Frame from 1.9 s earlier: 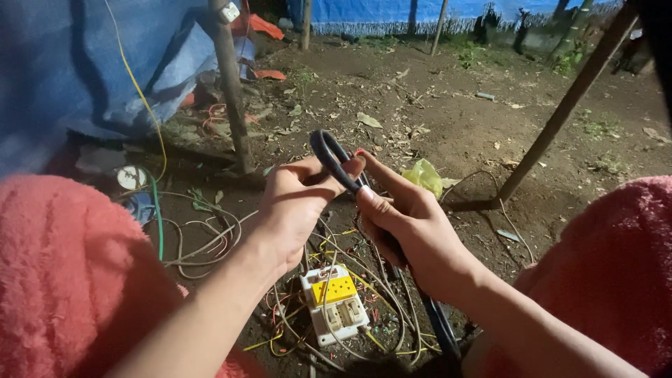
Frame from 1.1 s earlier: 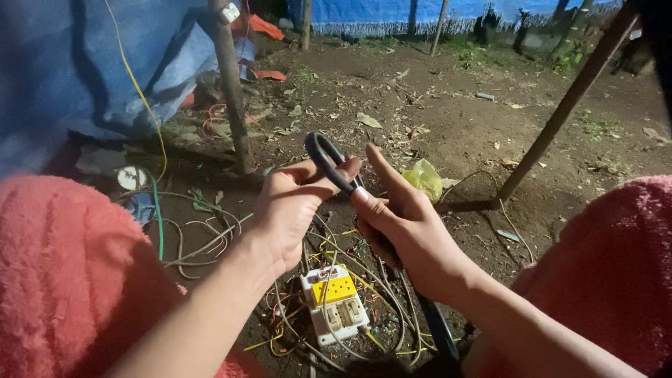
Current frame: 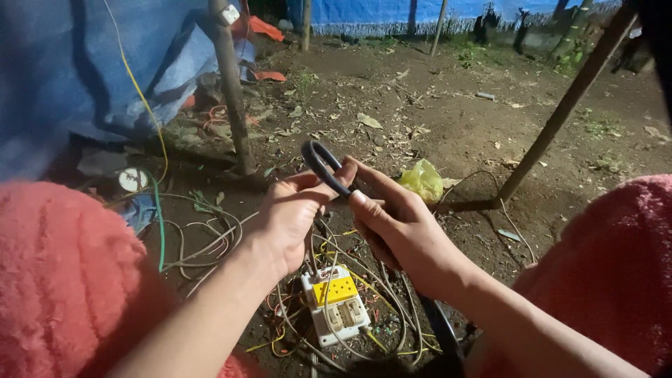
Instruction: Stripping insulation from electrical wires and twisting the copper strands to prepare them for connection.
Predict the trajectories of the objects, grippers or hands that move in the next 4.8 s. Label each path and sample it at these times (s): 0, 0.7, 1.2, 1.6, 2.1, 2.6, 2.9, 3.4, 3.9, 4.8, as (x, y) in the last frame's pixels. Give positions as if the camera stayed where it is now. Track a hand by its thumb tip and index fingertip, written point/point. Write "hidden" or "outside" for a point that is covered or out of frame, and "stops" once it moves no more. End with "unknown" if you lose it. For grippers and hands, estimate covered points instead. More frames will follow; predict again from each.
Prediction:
large black scissors: (382, 235) (384, 237) (384, 236) (386, 237) (391, 239) (394, 236) (394, 236) (390, 238) (408, 221) (417, 230)
grey electrical cable: (312, 254) (310, 256) (308, 253) (309, 258) (305, 258) (309, 253) (313, 246) (283, 274) (306, 250) (284, 272)
left hand: (350, 176)/(334, 195) (342, 181)/(341, 182) (342, 186)/(342, 184) (342, 184)/(342, 186) (349, 193)/(343, 196) (331, 203)/(341, 178) (347, 185)/(346, 174) (341, 190)/(344, 181) (335, 183)/(349, 171) (354, 193)/(363, 172)
right hand: (354, 200)/(342, 163) (354, 199)/(342, 166) (356, 200)/(349, 156) (353, 207)/(343, 161) (353, 214)/(339, 174) (369, 199)/(362, 157) (363, 198)/(354, 150) (361, 203)/(350, 164) (396, 173)/(395, 187) (399, 179)/(384, 177)

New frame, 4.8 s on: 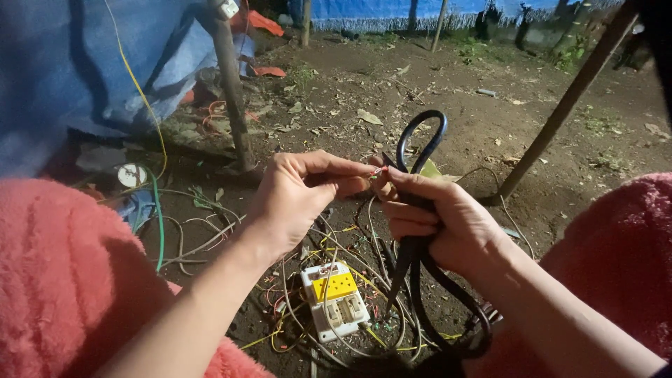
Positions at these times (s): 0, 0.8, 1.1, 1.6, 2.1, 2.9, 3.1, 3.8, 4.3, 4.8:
large black scissors: (418, 226) (407, 236) (408, 235) (410, 235) (410, 237) (408, 231) (414, 226) (410, 229) (409, 220) (410, 216)
grey electrical cable: (284, 268) (290, 279) (292, 289) (355, 246) (355, 248) (350, 247) (350, 247) (349, 247) (343, 247) (344, 245)
left hand: (354, 189)/(364, 167) (360, 179)/(362, 174) (385, 189)/(383, 186) (376, 183)/(373, 218) (363, 184)/(351, 228) (368, 182)/(374, 206) (368, 187)/(370, 200) (364, 182)/(366, 214) (381, 183)/(379, 172) (366, 189)/(371, 187)
right hand: (400, 174)/(385, 172) (395, 183)/(384, 180) (386, 183)/(384, 183) (377, 190)/(382, 174) (375, 193)/(384, 183) (381, 183)/(384, 175) (379, 185)/(387, 167) (382, 181)/(382, 165) (384, 176)/(378, 166) (384, 182)/(399, 186)

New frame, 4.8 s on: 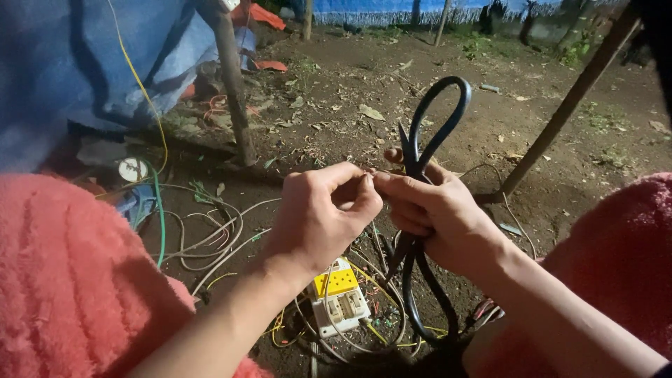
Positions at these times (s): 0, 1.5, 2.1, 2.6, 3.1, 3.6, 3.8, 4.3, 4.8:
large black scissors: (414, 215) (397, 231) (401, 225) (398, 215) (400, 212) (398, 225) (415, 215) (402, 224) (399, 216)
grey electrical cable: (346, 244) (309, 255) (297, 262) (290, 275) (294, 280) (292, 271) (306, 250) (287, 269) (289, 282)
left hand: (371, 187)/(375, 186) (325, 194)/(335, 187) (354, 183)/(374, 194) (359, 174)/(363, 187) (378, 161)/(364, 169) (356, 174)/(344, 198) (338, 178)/(351, 185) (374, 180)/(363, 188) (384, 175)/(364, 193)
right hand: (388, 180)/(403, 185) (373, 187)/(344, 151) (382, 182)/(361, 163) (364, 195)/(350, 171) (366, 192)/(358, 162) (379, 169)/(363, 200) (412, 147)/(362, 160) (383, 183)/(370, 191) (379, 178)/(359, 156)

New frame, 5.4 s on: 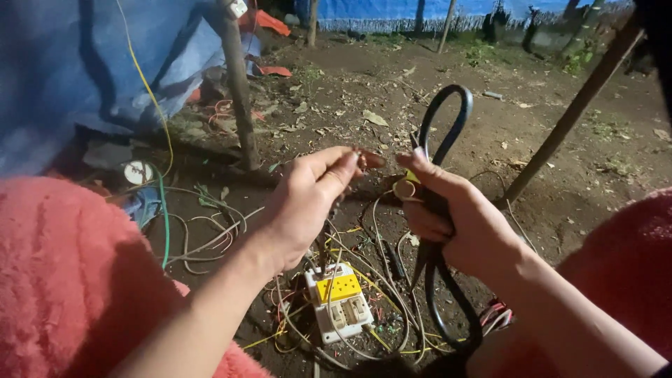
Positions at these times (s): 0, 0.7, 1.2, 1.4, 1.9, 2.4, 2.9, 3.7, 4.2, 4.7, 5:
large black scissors: (437, 215) (435, 215) (439, 224) (433, 223) (424, 228) (436, 225) (433, 217) (432, 226) (432, 242) (435, 238) (440, 239)
grey electrical cable: (320, 244) (285, 283) (294, 260) (289, 258) (278, 252) (286, 233) (298, 258) (292, 261) (295, 247) (294, 242) (264, 215)
left hand: (353, 162)/(374, 167) (372, 204)/(358, 178) (359, 198)/(346, 173) (352, 186)/(348, 166) (336, 180)/(339, 159) (316, 163)/(310, 133) (354, 199)/(349, 161) (361, 200)/(349, 172) (344, 182)/(347, 156) (348, 178)/(343, 150) (291, 142)/(282, 116)
right hand: (421, 157)/(401, 160) (385, 198)/(381, 155) (389, 207)/(406, 200) (393, 197)/(402, 206) (395, 201)/(374, 202) (400, 189)/(380, 183) (378, 190)/(400, 158) (392, 200)/(401, 181) (401, 198)/(399, 200) (405, 193)/(370, 204) (413, 205)/(369, 203)

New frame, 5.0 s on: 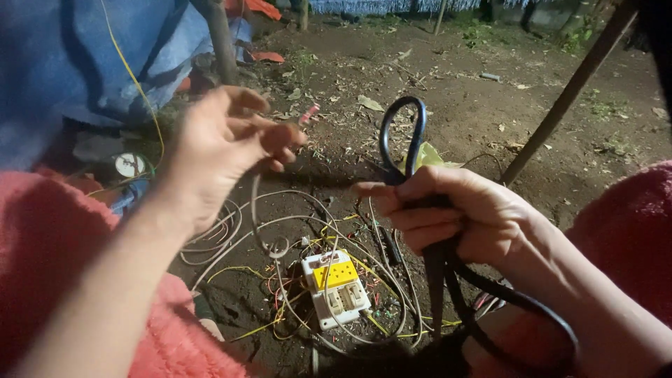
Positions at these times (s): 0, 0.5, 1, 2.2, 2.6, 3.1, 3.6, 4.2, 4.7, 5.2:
large black scissors: (436, 226) (434, 194) (431, 199) (421, 224) (414, 229) (410, 241) (433, 223) (434, 206) (433, 211) (400, 217)
grey electrical cable: (254, 205) (291, 226) (295, 233) (319, 242) (324, 248) (346, 252) (334, 239) (332, 248) (320, 240) (301, 237)
left hand: (280, 128)/(270, 101) (338, 165)/(321, 134) (355, 176)/(336, 149) (376, 173)/(382, 152) (370, 176)/(377, 159) (372, 180)/(372, 160) (355, 173)/(367, 147) (366, 181)/(372, 162) (348, 165)/(360, 147) (319, 166)/(333, 150)
right hand: (407, 191)/(362, 191) (380, 172)/(409, 136) (386, 173)/(404, 110) (404, 165)/(404, 167) (395, 171)/(394, 171) (382, 186)/(380, 186) (413, 157)/(406, 159) (401, 165)/(394, 135) (425, 123)/(385, 147) (357, 204)/(350, 131)

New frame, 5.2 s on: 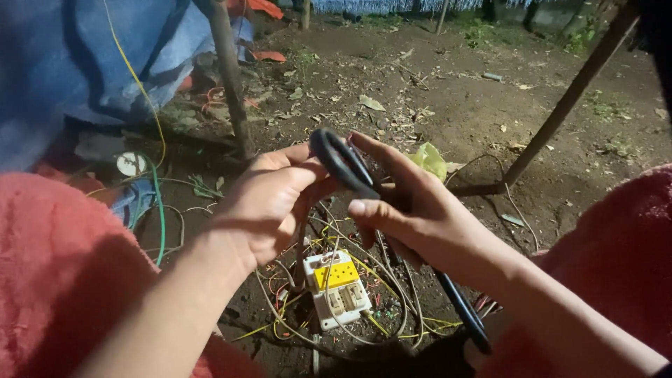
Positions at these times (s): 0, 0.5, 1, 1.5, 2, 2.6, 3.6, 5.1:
grey electrical cable: (301, 239) (302, 235) (294, 235) (291, 233) (289, 247) (270, 275) (278, 287) (322, 217)
left hand: (320, 169)/(334, 153) (344, 166)/(349, 163) (344, 174)/(353, 172) (354, 166)/(359, 178) (367, 174)/(357, 179) (368, 179)/(343, 176) (367, 166)/(345, 171) (344, 162)/(343, 133)
right hand: (358, 208)/(351, 134) (356, 211)/(355, 129) (362, 203)/(351, 142) (363, 205)/(354, 145) (354, 215)/(349, 154) (351, 211)/(347, 139) (347, 203)/(348, 162) (437, 134)/(430, 184)

